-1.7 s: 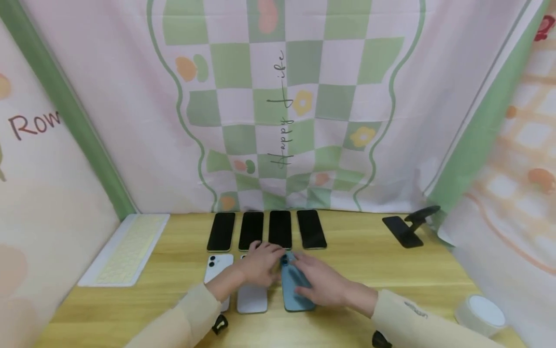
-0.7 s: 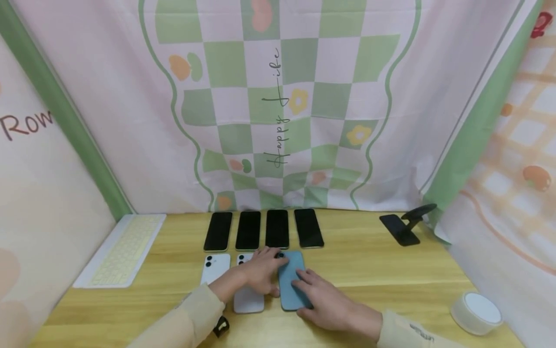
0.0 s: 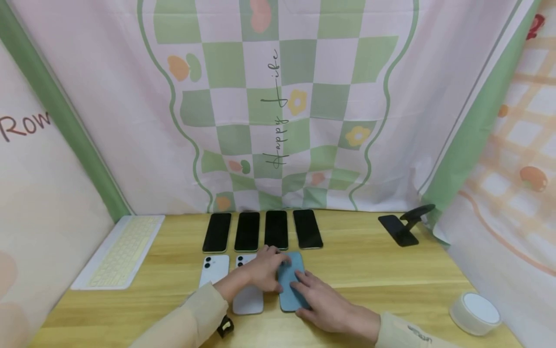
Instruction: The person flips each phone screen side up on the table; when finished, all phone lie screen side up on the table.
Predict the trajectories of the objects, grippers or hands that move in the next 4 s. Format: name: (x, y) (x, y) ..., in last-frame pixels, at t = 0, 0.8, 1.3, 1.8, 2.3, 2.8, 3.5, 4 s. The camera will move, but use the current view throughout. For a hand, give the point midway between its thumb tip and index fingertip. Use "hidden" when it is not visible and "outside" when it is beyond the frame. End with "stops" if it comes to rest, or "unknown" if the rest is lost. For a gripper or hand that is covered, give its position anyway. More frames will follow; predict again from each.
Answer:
left hand: (298, 275) (293, 260) (291, 261) (292, 260) (289, 256) (295, 255) (314, 248) (312, 256)
right hand: (303, 298) (302, 298) (301, 297) (301, 297) (304, 282) (309, 278) (314, 274) (316, 278)

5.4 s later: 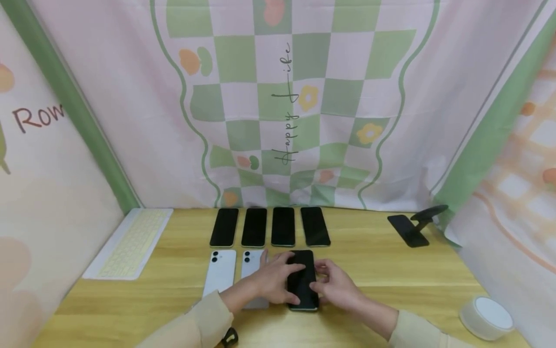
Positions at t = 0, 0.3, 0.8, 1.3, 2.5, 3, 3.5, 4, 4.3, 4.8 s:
pale lavender smartphone: (255, 274) (255, 274) (255, 274) (255, 274) (248, 279) (248, 277) (248, 277) (248, 277) (247, 278) (244, 282)
left hand: (315, 283) (315, 284) (303, 269) (273, 266) (262, 260) (261, 253) (261, 256) (261, 256) (258, 254) (261, 247)
right hand: (323, 274) (323, 274) (308, 272) (273, 288) (264, 296) (261, 293) (262, 294) (262, 293) (267, 279) (273, 274)

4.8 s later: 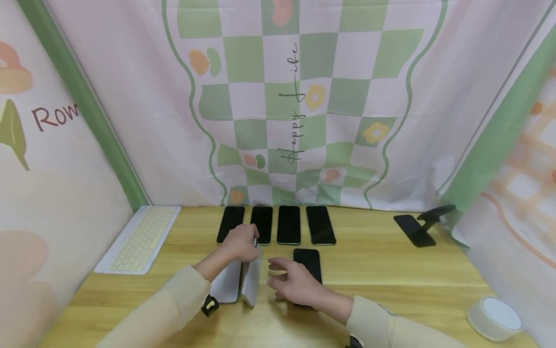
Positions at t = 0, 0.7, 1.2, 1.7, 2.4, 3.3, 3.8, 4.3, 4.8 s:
pale lavender smartphone: (252, 276) (265, 274) (269, 274) (269, 277) (269, 278) (270, 279) (270, 278) (270, 271) (270, 271)
left hand: (267, 245) (288, 250) (289, 250) (282, 272) (282, 280) unknown
right hand: (279, 271) (284, 274) (288, 274) (292, 272) (288, 275) (285, 277) (285, 276) (268, 272) (241, 290)

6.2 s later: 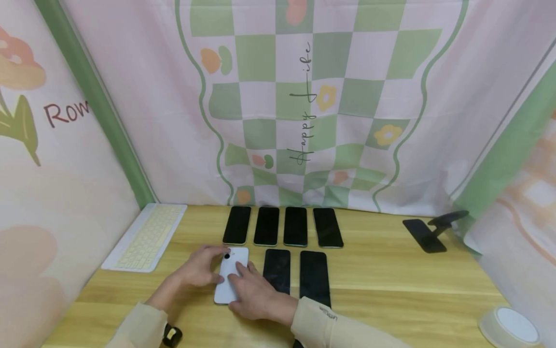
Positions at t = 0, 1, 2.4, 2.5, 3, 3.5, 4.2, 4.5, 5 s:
white smartphone: (231, 275) (231, 274) (219, 277) (218, 277) (229, 277) (235, 280) stops
left hand: (239, 265) (237, 254) (226, 254) (227, 252) (243, 249) (256, 251) (251, 274) stops
right hand: (239, 292) (237, 290) (240, 280) (241, 277) (248, 274) (253, 274) (256, 278) (251, 276) (250, 275)

